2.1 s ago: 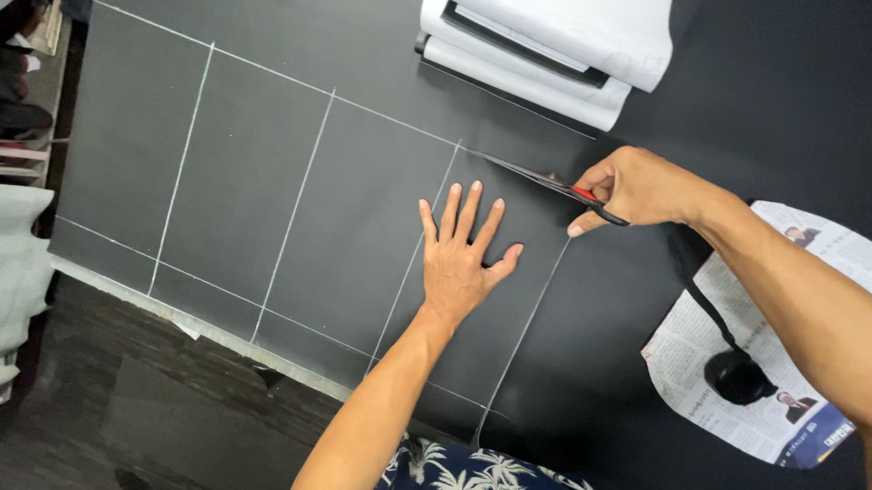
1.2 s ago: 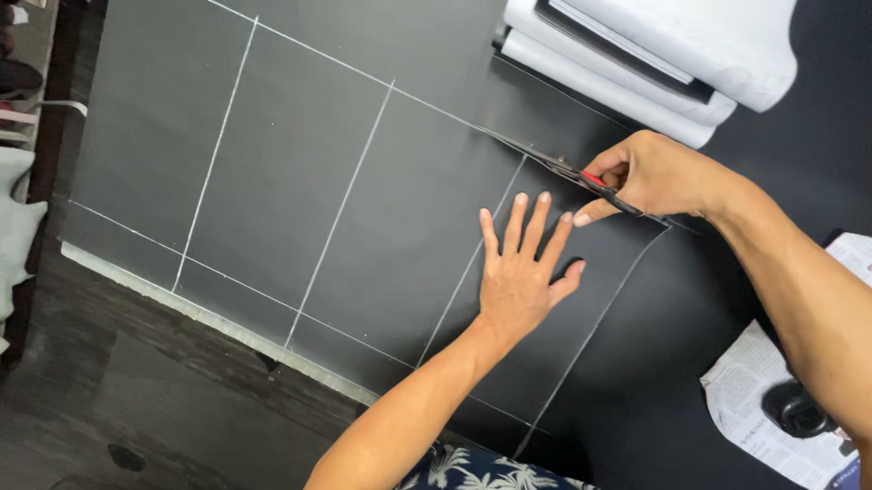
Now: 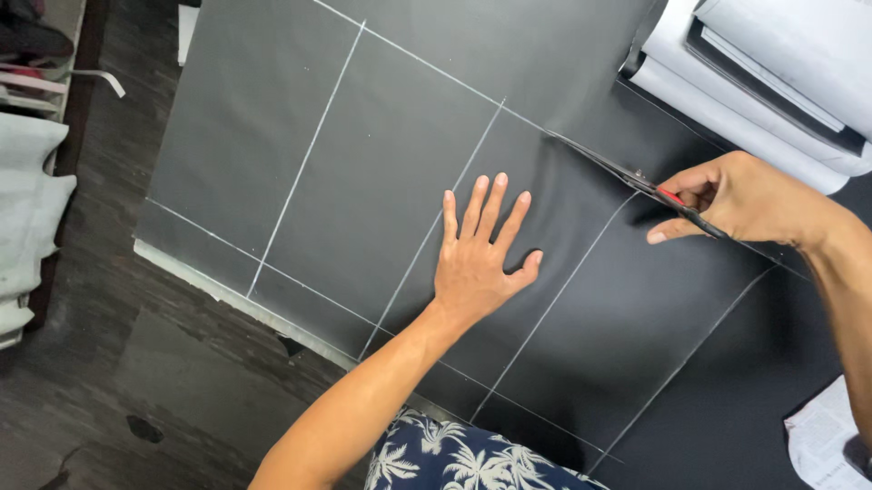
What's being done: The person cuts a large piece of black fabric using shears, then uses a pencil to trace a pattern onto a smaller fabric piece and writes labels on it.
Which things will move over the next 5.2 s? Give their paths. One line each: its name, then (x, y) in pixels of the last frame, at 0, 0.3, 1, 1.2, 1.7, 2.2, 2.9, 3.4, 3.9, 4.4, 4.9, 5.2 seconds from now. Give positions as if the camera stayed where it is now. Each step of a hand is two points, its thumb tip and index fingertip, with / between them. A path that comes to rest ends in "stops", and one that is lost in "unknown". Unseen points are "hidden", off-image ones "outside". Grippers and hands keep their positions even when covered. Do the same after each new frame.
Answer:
red and black handled shears: (640, 184) (607, 165) (547, 131) (522, 116) (467, 79) (399, 40) (337, 10) outside (626, 322) (512, 474) outside (500, 487)
left hand: (536, 253)/(526, 193) (538, 253)/(529, 191) (559, 271)/(547, 211) (561, 274)/(550, 214) (562, 275)/(551, 212) (559, 273)/(549, 210) (558, 289)/(549, 224) (578, 282)/(567, 224) (580, 279)/(584, 218) (554, 301)/(564, 247) (535, 415)/(603, 351) (533, 419)/(607, 347)
right hand: (644, 239)/(658, 213) (612, 221)/(629, 195) (554, 188)/(571, 166) (533, 175)/(553, 151) (471, 134)/(490, 113) (404, 95)/(426, 73) (345, 67)/(372, 50) (352, 43)/(383, 17) (578, 366)/(590, 356) outside outside outside

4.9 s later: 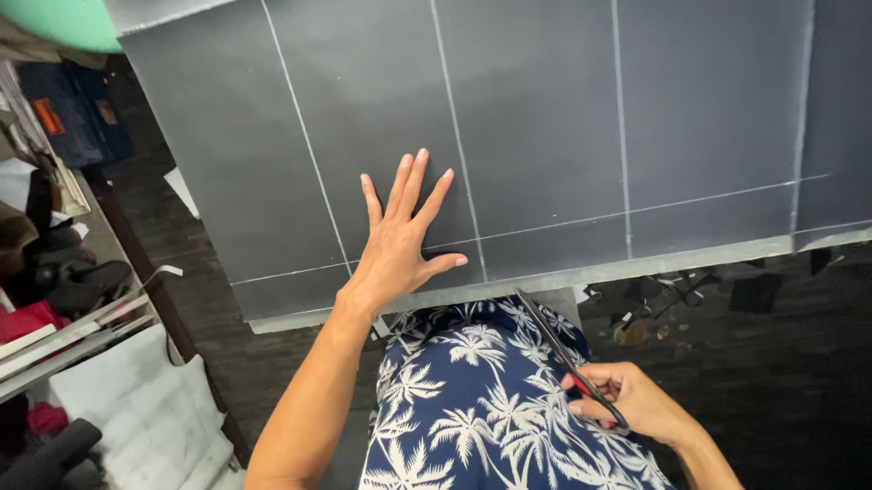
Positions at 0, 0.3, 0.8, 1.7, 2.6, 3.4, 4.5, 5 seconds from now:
red and black handled shears: (570, 365) (531, 344) (510, 329) (504, 308) (495, 261) (488, 204) (469, 69) (456, 22)
right hand: (569, 406)/(565, 392) (517, 389)/(520, 369) (482, 372)/(493, 350) (479, 354)/(490, 334) (470, 303)/(482, 286) (463, 247)/(475, 234) (441, 130)/(459, 127) (428, 84)/(445, 82)

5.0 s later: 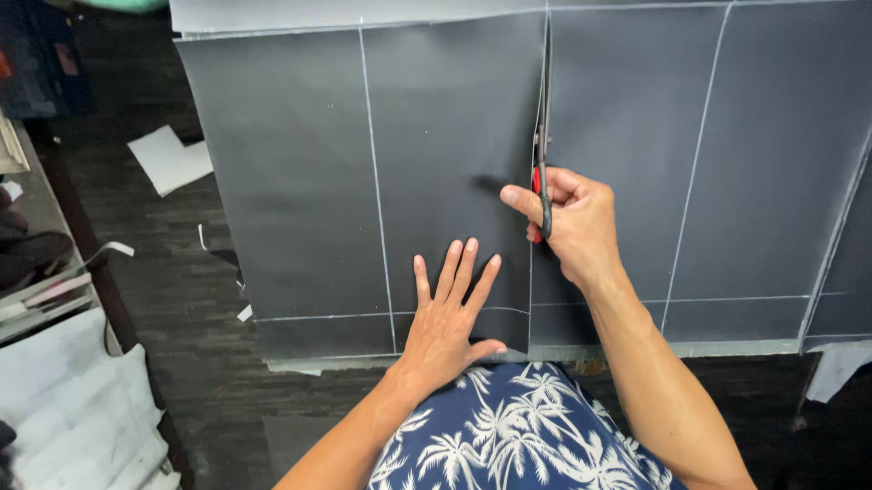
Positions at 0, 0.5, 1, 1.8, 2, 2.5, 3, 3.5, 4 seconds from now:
red and black handled shears: (542, 143) (573, 130) (763, 298) outside outside outside outside outside outside
chalk-lined black fabric piece: (377, 191) (377, 191) (330, 217) (548, 198) (540, 179) (534, 147) stops
left hand: (504, 352)/(495, 259) (509, 346)/(492, 254) (457, 228)/(439, 173) (673, 232)/(688, 189) (670, 236)/(692, 203) (783, 83)/(776, 25) (858, 131)/(851, 86) outside outside
right hand: (508, 193)/(519, 189) (528, 188)/(543, 174) (679, 320)/(695, 301) outside outside outside outside outside outside

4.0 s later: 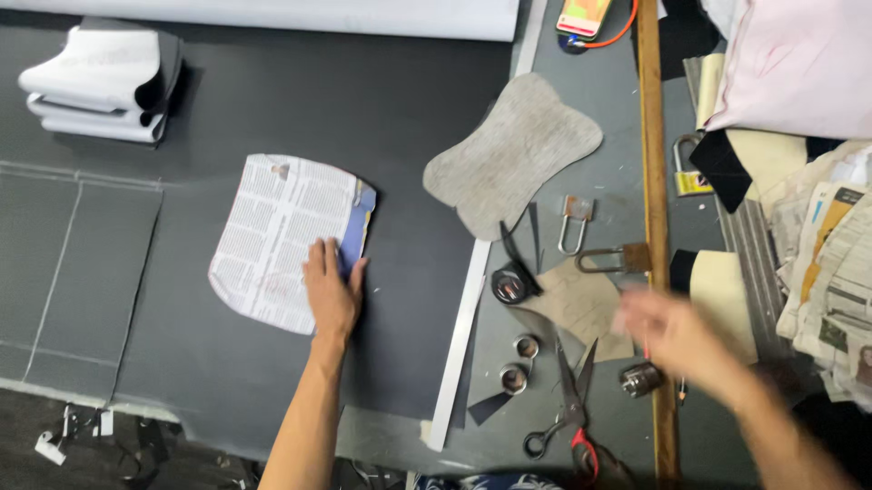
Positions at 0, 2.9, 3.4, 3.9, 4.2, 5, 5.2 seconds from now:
chalk-lined black fabric piece: (57, 279) (57, 279) (57, 279) (57, 279) outside outside outside
grey bone-shaped template: (511, 154) (511, 154) (338, 149) (295, 113) (269, 141) (180, 235) (93, 285)
left hand: (365, 261)/(328, 239) (532, 243)/(535, 204) (231, 394)/(224, 380) (84, 356)/(70, 343) (82, 330)/(60, 322) (50, 335)/(41, 316) (53, 323)/(41, 311)

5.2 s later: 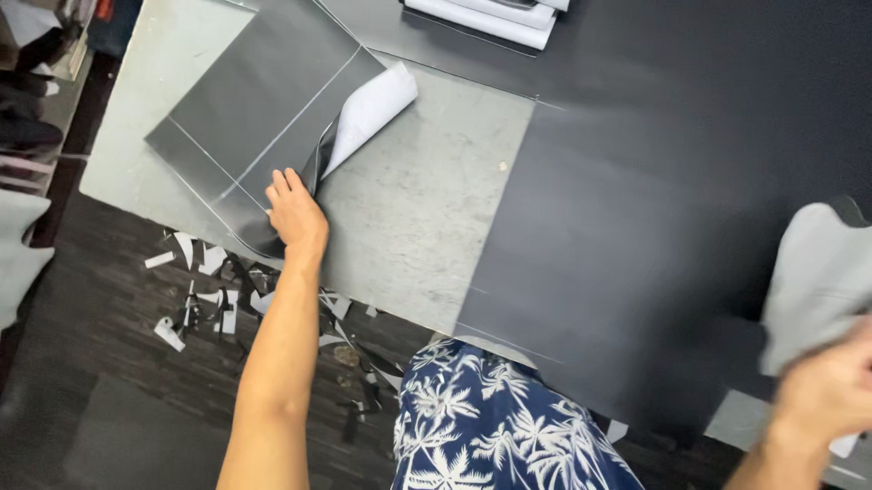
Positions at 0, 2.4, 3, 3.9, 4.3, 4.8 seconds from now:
chalk-lined black fabric piece: (279, 136) (395, 217) (434, 275) stops
grey bone-shaped template: (820, 286) (626, 382) stops
white marking pencil: hidden hidden (431, 175) (465, 178) (454, 187) (453, 187)
left hand: (302, 195)/(290, 172) (432, 230)/(415, 198) (433, 248)/(421, 220) (405, 203)/(398, 175) stops

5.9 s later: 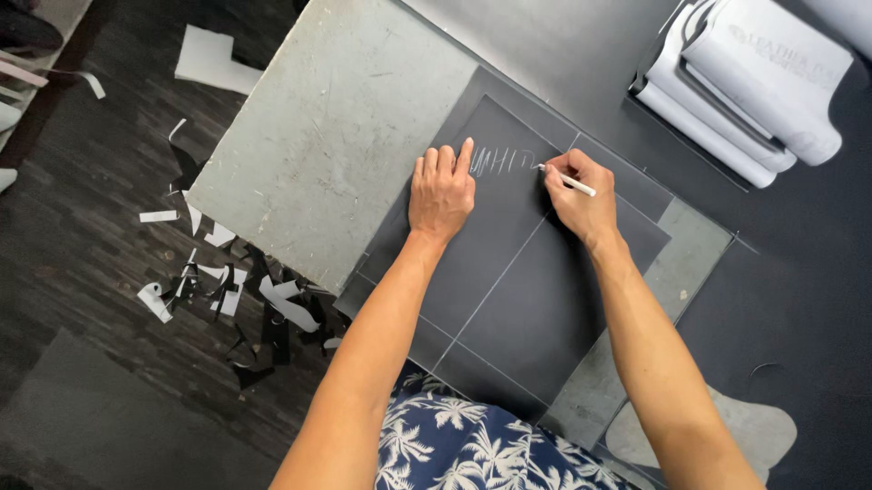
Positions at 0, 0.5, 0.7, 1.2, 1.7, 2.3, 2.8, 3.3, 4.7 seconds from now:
white marking pencil: (568, 180) (578, 161) (585, 151) (523, 132) (535, 142) (549, 143) (553, 142) (567, 132) (631, 363)
left hand: (463, 170)/(466, 138) (475, 160)/(453, 131) (476, 182)/(473, 170) (490, 248)/(483, 236) (489, 248)/(482, 234) (487, 246)/(480, 233) (485, 249)/(479, 233) (485, 248)/(478, 231) (471, 237)/(475, 210)
right hand: (548, 167)/(549, 168) (560, 147)/(562, 144) (565, 136)/(569, 133) (503, 131)/(500, 119) (514, 139)/(507, 130) (529, 139)/(521, 131) (539, 139)/(530, 132) (547, 125)/(540, 121) (617, 336)/(627, 323)

